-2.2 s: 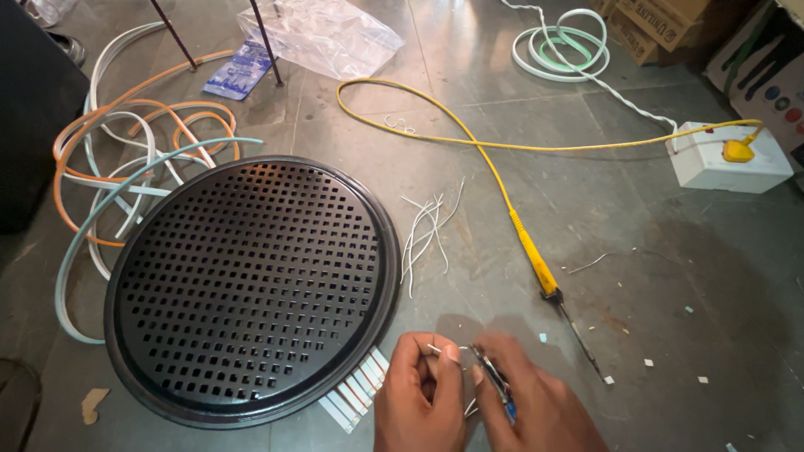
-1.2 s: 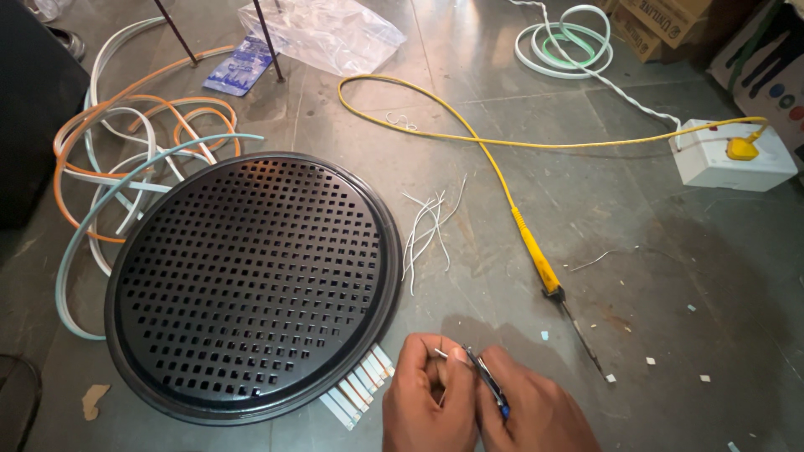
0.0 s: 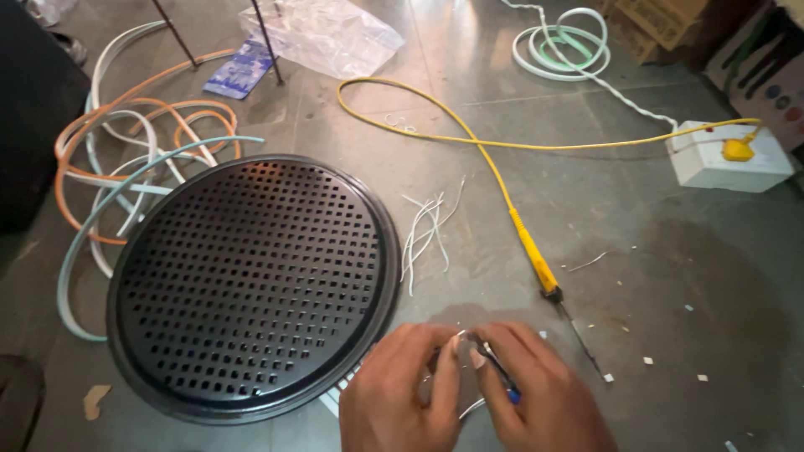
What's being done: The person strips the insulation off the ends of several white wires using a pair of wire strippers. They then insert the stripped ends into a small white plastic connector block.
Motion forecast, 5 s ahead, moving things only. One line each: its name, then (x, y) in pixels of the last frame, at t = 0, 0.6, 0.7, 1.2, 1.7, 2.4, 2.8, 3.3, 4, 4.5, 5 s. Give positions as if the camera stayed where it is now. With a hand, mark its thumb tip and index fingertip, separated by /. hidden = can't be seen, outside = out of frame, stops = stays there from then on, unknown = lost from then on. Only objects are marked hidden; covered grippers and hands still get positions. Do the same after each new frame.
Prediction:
blue-handled wire strippers: (498, 368) (498, 370) (498, 369) (500, 378) (522, 356) (499, 373) (501, 373) (499, 372) (488, 372) (480, 379) (495, 373)
short white wire: (454, 348) (449, 357) (450, 357) (449, 369) (430, 364) (438, 372) (440, 371) (437, 371) (447, 375) (442, 384) (438, 380)
left hand: (454, 344)/(451, 333) (466, 353)/(461, 346) (466, 351)/(461, 345) (472, 360)/(452, 363) (453, 346)/(454, 339) (467, 352)/(466, 345) (470, 352)/(468, 344) (465, 349)/(468, 345) (467, 350)/(458, 356) (454, 356)/(455, 358) (459, 348)/(460, 350)
right hand: (483, 363)/(481, 331) (486, 365)/(492, 358) (487, 366)/(493, 359) (480, 370)/(492, 366) (496, 350)/(500, 349) (479, 364)/(472, 349) (474, 360)/(474, 361) (473, 365)/(471, 348) (461, 357)/(468, 347) (445, 375)/(439, 389) (470, 366)/(476, 342)

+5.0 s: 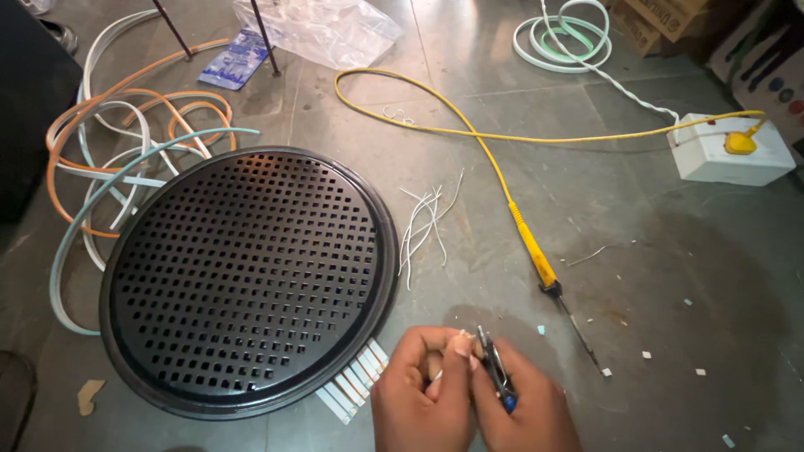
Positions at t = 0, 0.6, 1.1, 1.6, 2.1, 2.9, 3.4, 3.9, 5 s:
blue-handled wire strippers: (496, 368) (542, 357) (539, 358) (487, 365) (459, 384) stops
short white wire: (438, 374) (444, 379) (445, 384) (416, 382) (431, 323) (406, 335) (398, 352) (396, 356) (471, 341)
left hand: (460, 342)/(461, 344) (470, 344)/(471, 341) (468, 352)/(473, 350) (404, 325)/(411, 334) (427, 336)/(443, 335) (400, 325)/(410, 323) (384, 320)/(395, 316) (377, 317)/(389, 312) (462, 357)/(461, 348)
right hand: (471, 361)/(477, 336) (498, 347)/(497, 337) (498, 346)/(496, 343) (464, 373)/(469, 332) (449, 390)/(439, 389) (425, 409)/(436, 409) (420, 411)/(426, 409) (422, 415)/(421, 410) (502, 342)/(493, 329)

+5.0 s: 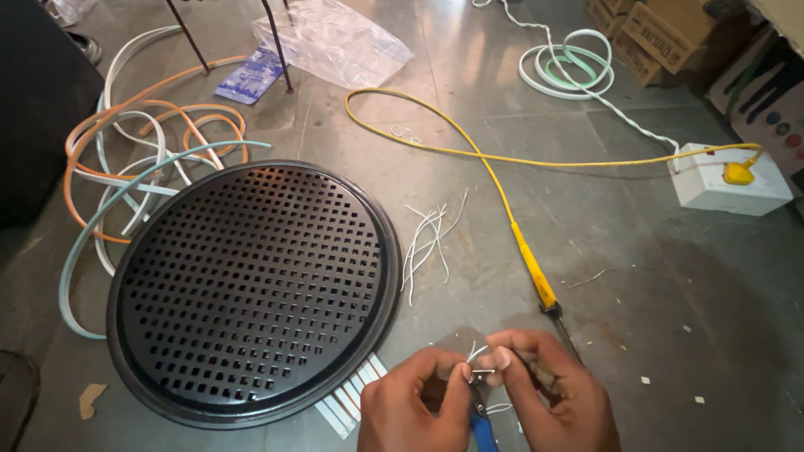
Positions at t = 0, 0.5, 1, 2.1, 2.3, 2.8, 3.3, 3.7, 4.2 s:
blue-handled wire strippers: (480, 417) (480, 417) (480, 417) (498, 391) (568, 389) (588, 360) (536, 327) (463, 388) (476, 378)
short white wire: (472, 357) (472, 368) (464, 381) (438, 250) (448, 279) stops
short white wire: hidden hidden hidden hidden hidden (479, 417) (470, 363) (421, 331) (408, 326)
left hand: (463, 371)/(462, 362) (470, 374)/(463, 363) (482, 371)/(468, 368) (473, 234)/(426, 203) (463, 323)/(447, 318) (441, 431)/(434, 415) (448, 412)/(435, 413) (427, 347)/(425, 342) (459, 371)/(458, 387)
right hand: (502, 358)/(494, 344) (499, 367)/(496, 354) (491, 374)/(492, 362) (475, 435)/(491, 366) (505, 387)/(506, 339) (525, 348)/(531, 314) (548, 335)/(540, 300) (457, 395)/(456, 406) (471, 384)/(473, 394)

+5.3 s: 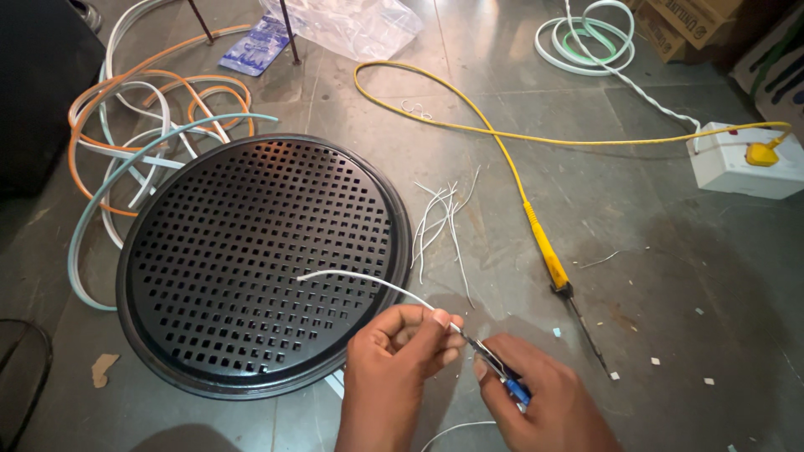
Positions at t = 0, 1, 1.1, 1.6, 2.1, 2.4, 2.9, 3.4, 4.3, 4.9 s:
blue-handled wire strippers: (498, 365) (498, 368) (498, 368) (501, 367) (513, 362) (524, 354) (532, 363) (537, 354) (517, 361) (534, 354)
short white wire: (387, 284) (396, 279) (396, 279) (400, 278) (392, 281) (426, 304) (481, 339) (468, 364) (451, 360) (444, 345)
left hand: (438, 313)/(444, 321) (445, 317)/(453, 325) (446, 318)/(453, 326) (451, 321)/(460, 329) (441, 315)/(443, 323) (473, 332)/(474, 351) (467, 328)/(464, 319) (492, 348)/(479, 346) (474, 328)/(472, 327) (476, 329)/(454, 346)
right hand: (483, 375)/(488, 356) (484, 374)/(488, 357) (483, 372)/(489, 355) (488, 371)/(495, 359) (489, 362)/(495, 349) (500, 350)/(506, 333) (502, 356)/(507, 346) (516, 347)/(521, 329) (499, 359)/(498, 343) (509, 353)/(507, 343)

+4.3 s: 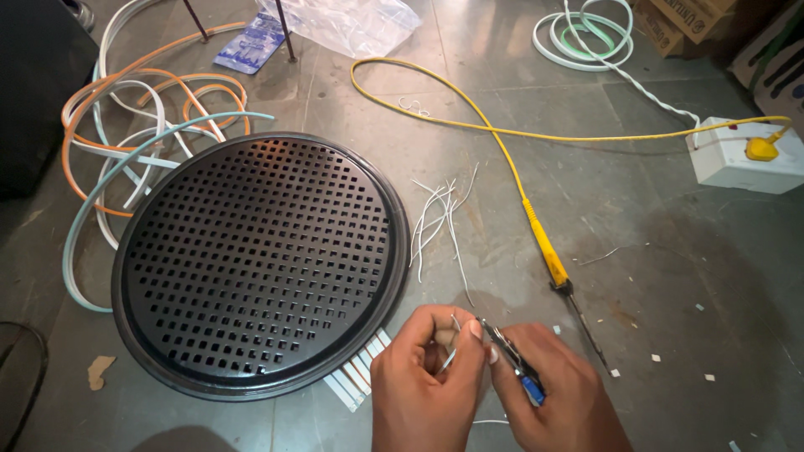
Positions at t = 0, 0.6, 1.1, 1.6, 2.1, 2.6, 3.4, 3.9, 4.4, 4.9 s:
blue-handled wire strippers: (516, 360) (533, 352) (533, 351) (524, 355) (522, 360) (521, 361) (530, 345) (540, 340) (587, 312) (505, 355)
short white wire: (450, 359) (444, 344) (448, 336) (452, 342) (447, 347) (454, 340) (441, 327) (450, 318) (463, 296) (463, 296)
short white wire: (490, 421) (490, 421) (490, 421) (490, 421) (490, 421) (490, 421) (490, 421) (490, 421) (508, 424) (444, 297)
left hand: (473, 328)/(471, 326) (475, 328)/(453, 346) (471, 332)/(465, 320) (477, 330)/(473, 327) (473, 328)/(471, 326) (489, 347)/(472, 341) (478, 334)/(448, 317) (449, 325)/(449, 329) (464, 428)/(463, 422) (464, 312)/(449, 327)
right hand: (498, 358)/(497, 342) (508, 352)/(506, 342) (515, 347)/(522, 320) (511, 358)/(512, 335) (503, 357)/(502, 337) (496, 354)/(503, 351) (504, 336)/(515, 350) (515, 330)/(531, 317) (560, 316)/(567, 329) (485, 364)/(494, 384)

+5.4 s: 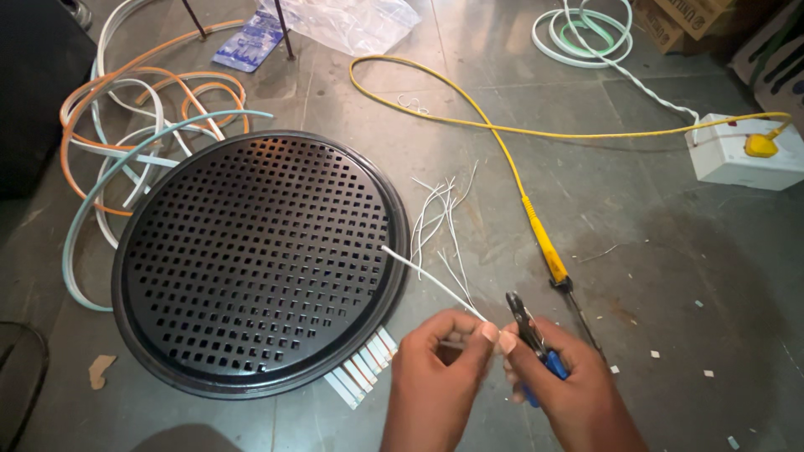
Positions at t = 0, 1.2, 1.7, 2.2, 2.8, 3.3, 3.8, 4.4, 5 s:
blue-handled wire strippers: (533, 340) (520, 355) (514, 360) (515, 362) (510, 361) (511, 362) (535, 357) (536, 354) (539, 347)
short white wire: (440, 284) (410, 269) (411, 260) (410, 264) (412, 263) (411, 266) (431, 289) (481, 321) (495, 331)
left hand: (491, 327)/(488, 345) (455, 304)/(461, 317) (455, 303)/(464, 318) (455, 304)/(466, 319) (461, 308)/(470, 322) (469, 310)/(472, 330) (478, 317)/(482, 341) (462, 307)/(463, 312) (487, 325)/(479, 329)
right hand: (502, 340)/(501, 348) (500, 362)/(502, 333) (491, 361)/(497, 341) (491, 365)/(499, 352) (488, 363)/(493, 347) (488, 362)/(490, 342) (499, 345)/(503, 323) (506, 343)/(513, 337) (510, 341)/(517, 329)

